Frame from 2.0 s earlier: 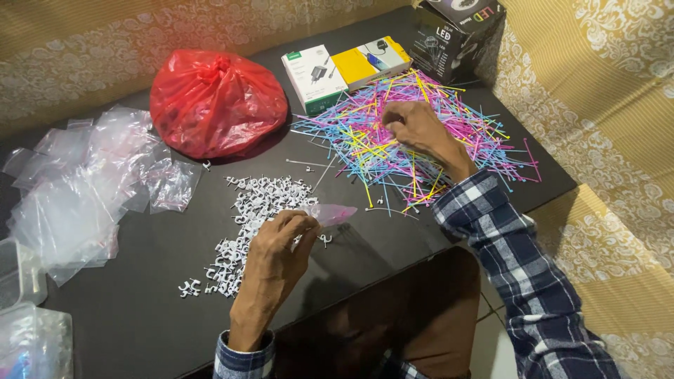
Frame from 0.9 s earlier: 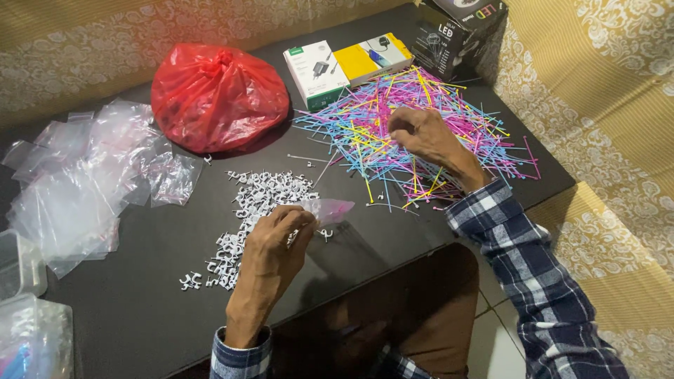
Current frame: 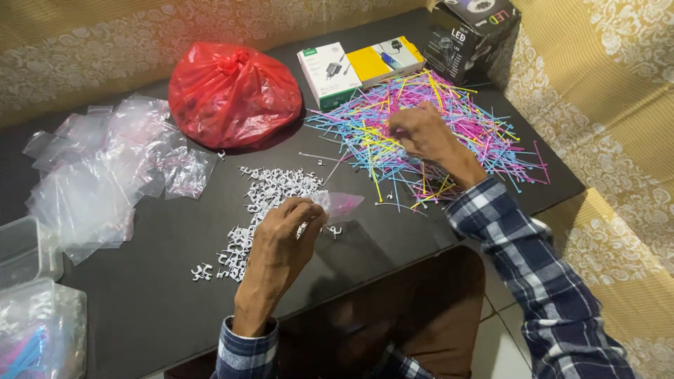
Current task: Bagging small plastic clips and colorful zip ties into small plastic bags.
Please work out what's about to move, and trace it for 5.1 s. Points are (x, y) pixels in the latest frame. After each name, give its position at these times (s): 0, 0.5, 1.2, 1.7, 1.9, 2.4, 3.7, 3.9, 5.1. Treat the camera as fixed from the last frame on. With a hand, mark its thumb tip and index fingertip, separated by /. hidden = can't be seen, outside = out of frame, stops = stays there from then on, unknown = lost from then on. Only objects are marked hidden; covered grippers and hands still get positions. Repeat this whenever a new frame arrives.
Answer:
right hand: (393, 140)/(392, 134) (379, 152)/(367, 150) (344, 189)/(357, 196) (349, 191)/(356, 197) (334, 196)/(341, 196) (370, 155)/(363, 142) (364, 154)/(362, 144) (363, 155)/(364, 137) (390, 112)/(390, 106)

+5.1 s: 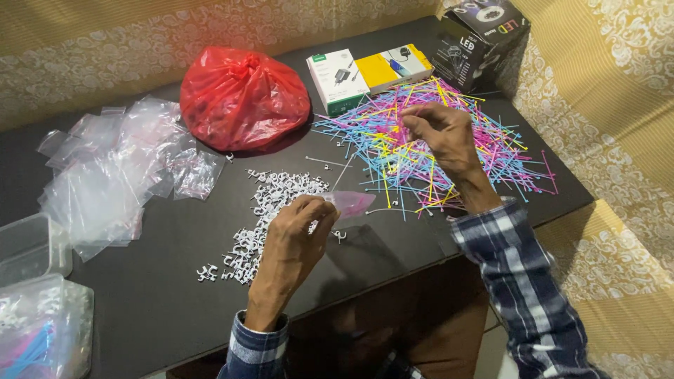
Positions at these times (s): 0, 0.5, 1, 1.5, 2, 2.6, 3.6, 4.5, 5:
pink zip tie: (401, 126) (353, 192) hidden hidden hidden hidden hidden hidden hidden
right hand: (400, 119)/(400, 113) (343, 191)/(338, 187) (414, 133)/(413, 131) (403, 131)/(398, 135) (403, 137)/(404, 137) (404, 119)/(403, 114) (394, 128)/(394, 137) (388, 148)/(383, 139) (362, 187)/(359, 200)

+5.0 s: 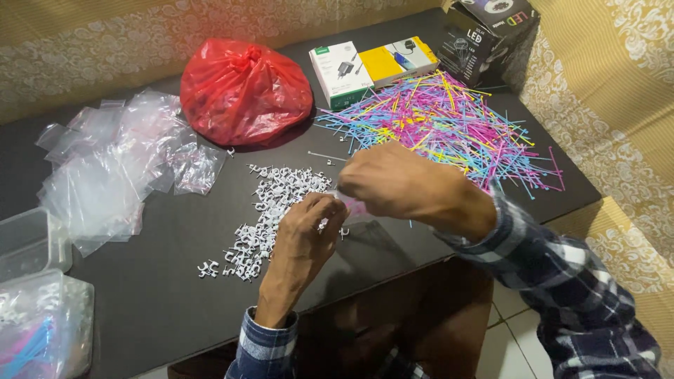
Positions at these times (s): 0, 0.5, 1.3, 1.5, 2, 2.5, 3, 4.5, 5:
left hand: (342, 212)/(344, 214) (344, 211)/(343, 218) (338, 214)/(337, 218) (341, 214)/(339, 219) (340, 213)/(340, 217) (340, 213)/(341, 218) (340, 214)/(341, 217) (349, 205)/(350, 209) (339, 199)/(335, 206)
right hand: (365, 185)/(362, 197) (372, 159)/(355, 160) (405, 128)/(404, 127) (400, 135)/(401, 131) (410, 122)/(409, 111) (407, 113)/(410, 101) (400, 120)/(406, 109) (349, 186)/(357, 197) (373, 202)/(357, 150)

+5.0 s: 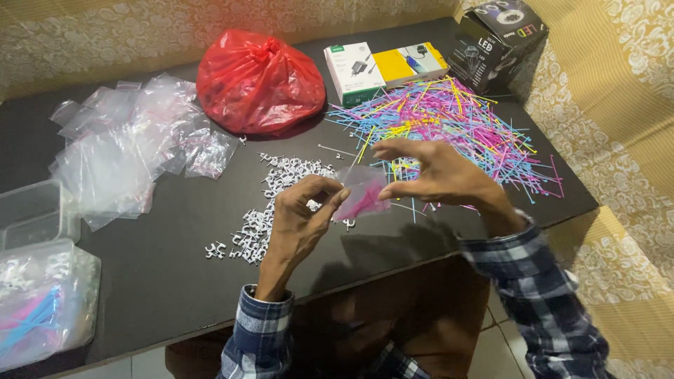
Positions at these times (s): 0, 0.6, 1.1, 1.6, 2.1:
small clear bag with pink zip ties: (361, 193) (339, 199) (319, 211) (309, 215) (307, 218)
left hand: (350, 191)/(346, 197) (330, 187)/(316, 170) (294, 184)/(297, 178) (289, 189)/(290, 185) (292, 189)/(292, 185)
right hand: (383, 196)/(369, 145) (354, 178)/(351, 172) (327, 186)/(327, 183) (311, 185)/(311, 185) (309, 180)/(305, 185)

